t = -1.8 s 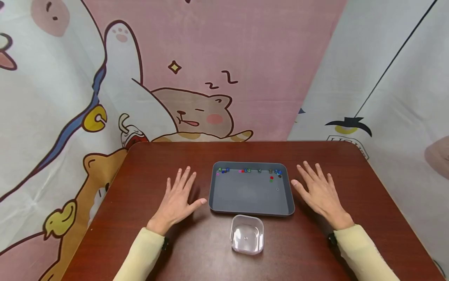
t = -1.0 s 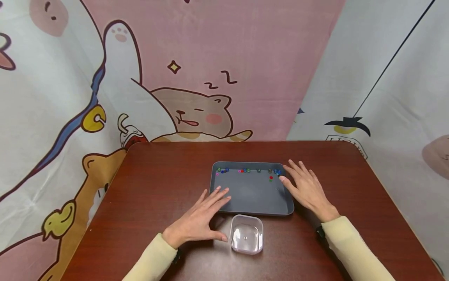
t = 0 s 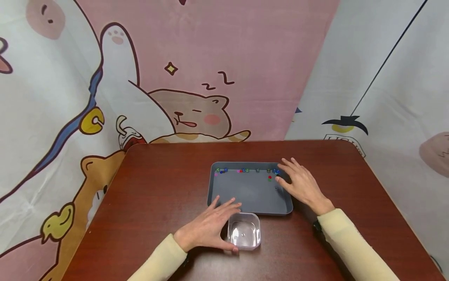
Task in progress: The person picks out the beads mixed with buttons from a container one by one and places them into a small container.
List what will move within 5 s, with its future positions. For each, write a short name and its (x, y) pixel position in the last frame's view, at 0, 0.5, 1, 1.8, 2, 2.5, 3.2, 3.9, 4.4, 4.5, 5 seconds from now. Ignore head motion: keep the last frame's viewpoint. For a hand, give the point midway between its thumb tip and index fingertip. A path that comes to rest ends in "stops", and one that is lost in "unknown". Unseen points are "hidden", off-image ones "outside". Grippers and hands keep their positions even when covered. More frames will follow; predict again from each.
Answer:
amber glass bead: (269, 171) (269, 171) (269, 171) (268, 171) (270, 171) (271, 171) (270, 181) (258, 209) (252, 222) (244, 222) (244, 222)
right hand: (283, 173) (277, 174) (274, 172) (275, 173) (276, 172) (277, 171) (278, 185) (263, 212) (257, 224) (256, 226) (269, 204)

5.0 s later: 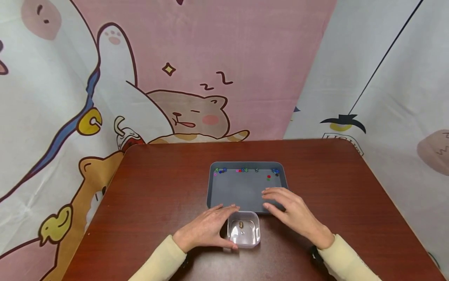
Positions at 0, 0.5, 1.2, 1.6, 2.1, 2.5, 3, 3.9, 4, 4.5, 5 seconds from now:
blue glass bead: (276, 170) (276, 170) (276, 170) (276, 170) (277, 171) (277, 171) (277, 171) (276, 172) (276, 173) (272, 182) (264, 198)
right hand: (268, 203) (282, 177) (282, 172) (282, 172) (282, 172) (282, 171) (282, 173) (283, 174) (283, 175) (278, 185) (269, 201)

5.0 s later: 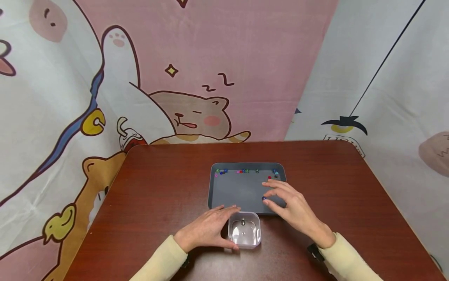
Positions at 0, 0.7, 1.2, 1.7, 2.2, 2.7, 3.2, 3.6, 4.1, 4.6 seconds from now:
blue glass bead: (264, 198) (254, 221) (241, 224) stops
right hand: (269, 202) (257, 223) (256, 224) (271, 194) (270, 177) (265, 173) (262, 173) (262, 174) (263, 175) (262, 178)

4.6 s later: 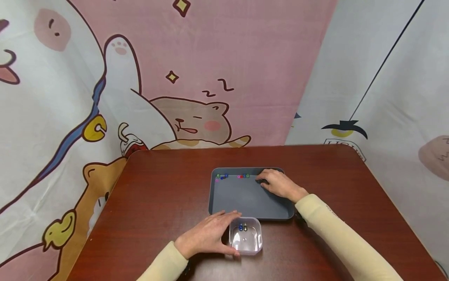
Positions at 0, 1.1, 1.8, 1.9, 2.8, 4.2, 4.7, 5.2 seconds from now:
dark green glass bead: (258, 180) (260, 180) (266, 188) (266, 192) (257, 217) (237, 227) stops
right hand: (263, 182) (265, 182) (271, 191) (272, 195) (263, 221) (282, 191) (281, 181) (279, 179)

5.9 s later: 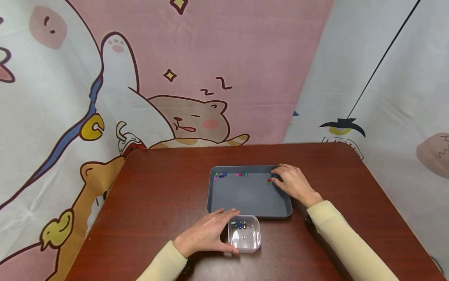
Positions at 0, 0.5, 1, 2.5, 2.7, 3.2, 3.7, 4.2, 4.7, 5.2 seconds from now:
blue glass bead: (273, 175) (273, 175) (272, 175) (273, 175) (273, 175) (269, 181) (262, 196) (257, 209) (253, 218) (243, 230)
right hand: (277, 176) (277, 176) (276, 177) (278, 176) (278, 176) (275, 184) (268, 199) (262, 212) (258, 221) (256, 226)

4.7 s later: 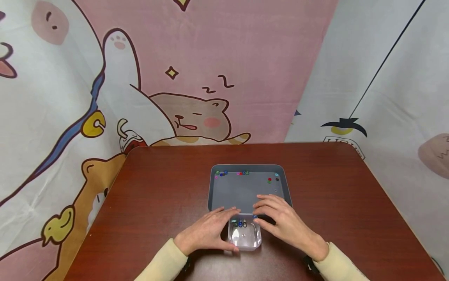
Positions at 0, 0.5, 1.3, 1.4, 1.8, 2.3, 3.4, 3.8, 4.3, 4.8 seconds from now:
blue glass bead: (255, 217) (245, 229) stops
right hand: (259, 220) (257, 224) (262, 191) (263, 186) (257, 178) (253, 173) (248, 172) (250, 173) (251, 173) (251, 176)

